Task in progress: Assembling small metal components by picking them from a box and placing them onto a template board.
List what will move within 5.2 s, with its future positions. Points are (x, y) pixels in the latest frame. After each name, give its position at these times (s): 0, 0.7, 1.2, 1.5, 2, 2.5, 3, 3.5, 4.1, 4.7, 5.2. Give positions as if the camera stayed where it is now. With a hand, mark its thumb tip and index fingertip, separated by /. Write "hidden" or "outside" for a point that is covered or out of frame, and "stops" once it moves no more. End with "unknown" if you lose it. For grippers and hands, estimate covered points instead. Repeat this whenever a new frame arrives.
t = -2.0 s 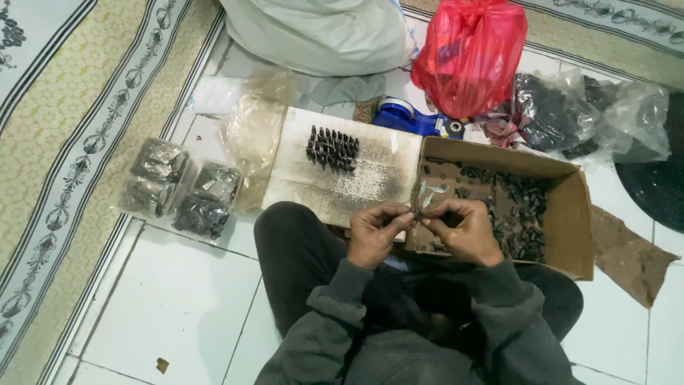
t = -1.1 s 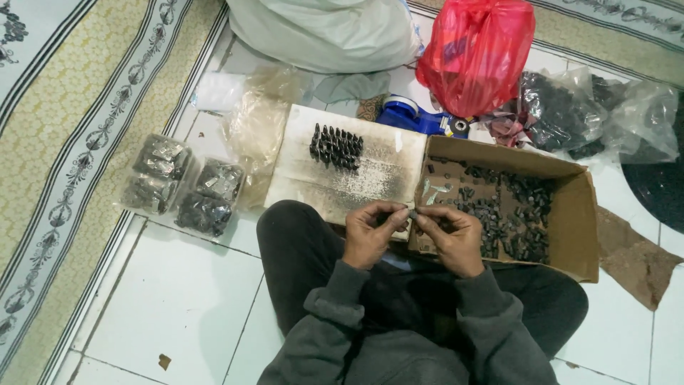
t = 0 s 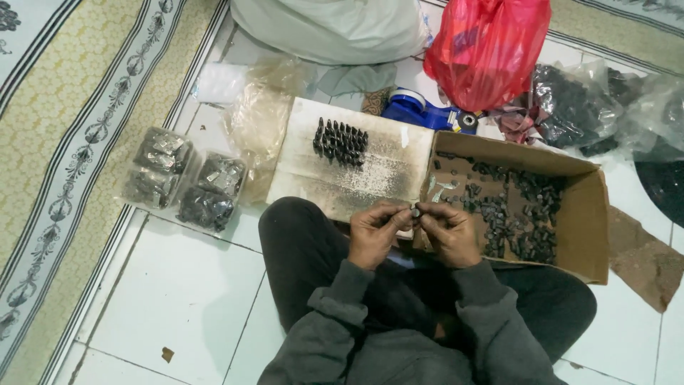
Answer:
small dark metal component: (416, 212) (367, 191) (333, 174) (334, 173) hidden hidden hidden hidden hidden hidden hidden
small dark metal component: hidden hidden hidden hidden hidden hidden (488, 182) (492, 183) (466, 190) (416, 218) (412, 217)
left hand: (410, 209)/(407, 205) (363, 193)/(353, 183) (316, 174)/(323, 170) (318, 172)/(325, 168) (388, 190)/(378, 180) (458, 189)/(450, 178) (457, 161)/(450, 158) (449, 172)/(451, 162) (447, 188)/(448, 185) (410, 214)/(408, 211) (408, 214)/(408, 212)
right hand: (415, 218)/(415, 206) (373, 194)/(375, 190) (339, 183)/(335, 180) (337, 186)/(336, 187) (420, 211)/(422, 209) (483, 182)/(488, 180) (486, 182)/(490, 178) (491, 181)/(493, 179) (471, 193)/(476, 189) (418, 220)/(423, 217) (413, 223)/(418, 212)

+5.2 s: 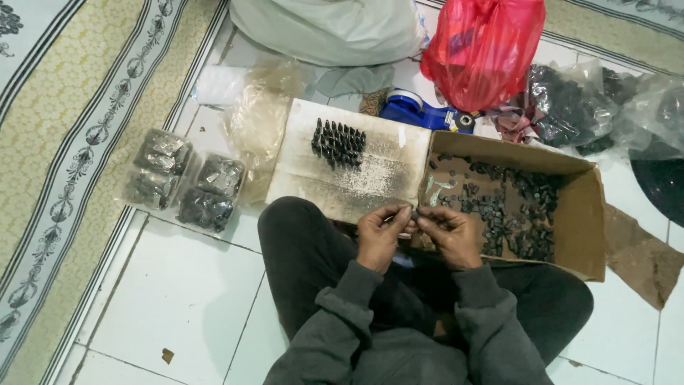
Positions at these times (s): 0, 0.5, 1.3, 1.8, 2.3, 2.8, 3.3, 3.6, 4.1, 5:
small dark metal component: (414, 214) (406, 213) (333, 173) (332, 173) hidden hidden hidden hidden hidden hidden
small dark metal component: hidden hidden hidden hidden hidden hidden hidden hidden (496, 176) (418, 197)
left hand: (410, 211)/(410, 209) (401, 210)/(401, 206) (332, 186)/(330, 183) (317, 180)/(320, 178) (392, 197)/(378, 192) (462, 184)/(458, 175) (473, 174)/(469, 160) (486, 170)/(489, 167) (481, 167)/(482, 164) (411, 199)/(408, 191)
right hand: (415, 220)/(420, 209) (410, 216)/(412, 208) (341, 179)/(341, 181) (334, 179)/(342, 183) (421, 201)/(423, 197) (494, 186)/(499, 183) (491, 179)/(493, 174) (488, 183)/(489, 181) (498, 177)/(503, 170) (424, 202)/(429, 195)

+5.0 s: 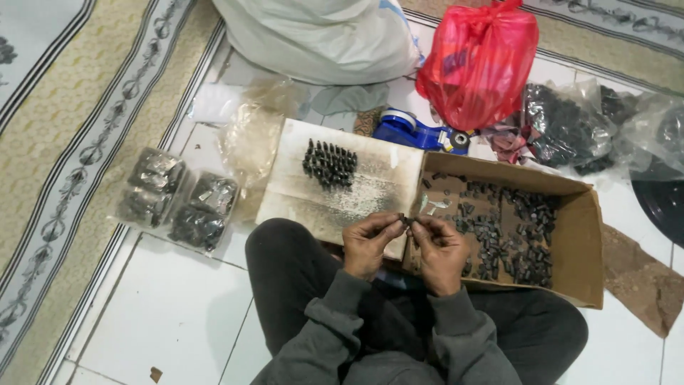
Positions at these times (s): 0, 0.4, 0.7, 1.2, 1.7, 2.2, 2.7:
small dark metal component: (407, 220) (393, 228) (392, 235) (369, 222) (343, 192) hidden hidden
left hand: (400, 222)/(397, 214) (390, 233)/(383, 226) (392, 241)/(386, 233) (361, 223)/(357, 215) (342, 207)/(328, 196) (350, 208)/(337, 196) (451, 193)/(448, 176)
right hand: (414, 226)/(418, 218) (398, 231)/(401, 226) (394, 237)/(397, 231) (373, 227)/(375, 220) (350, 201)/(348, 192) (376, 203)/(377, 191) (489, 204)/(490, 199)

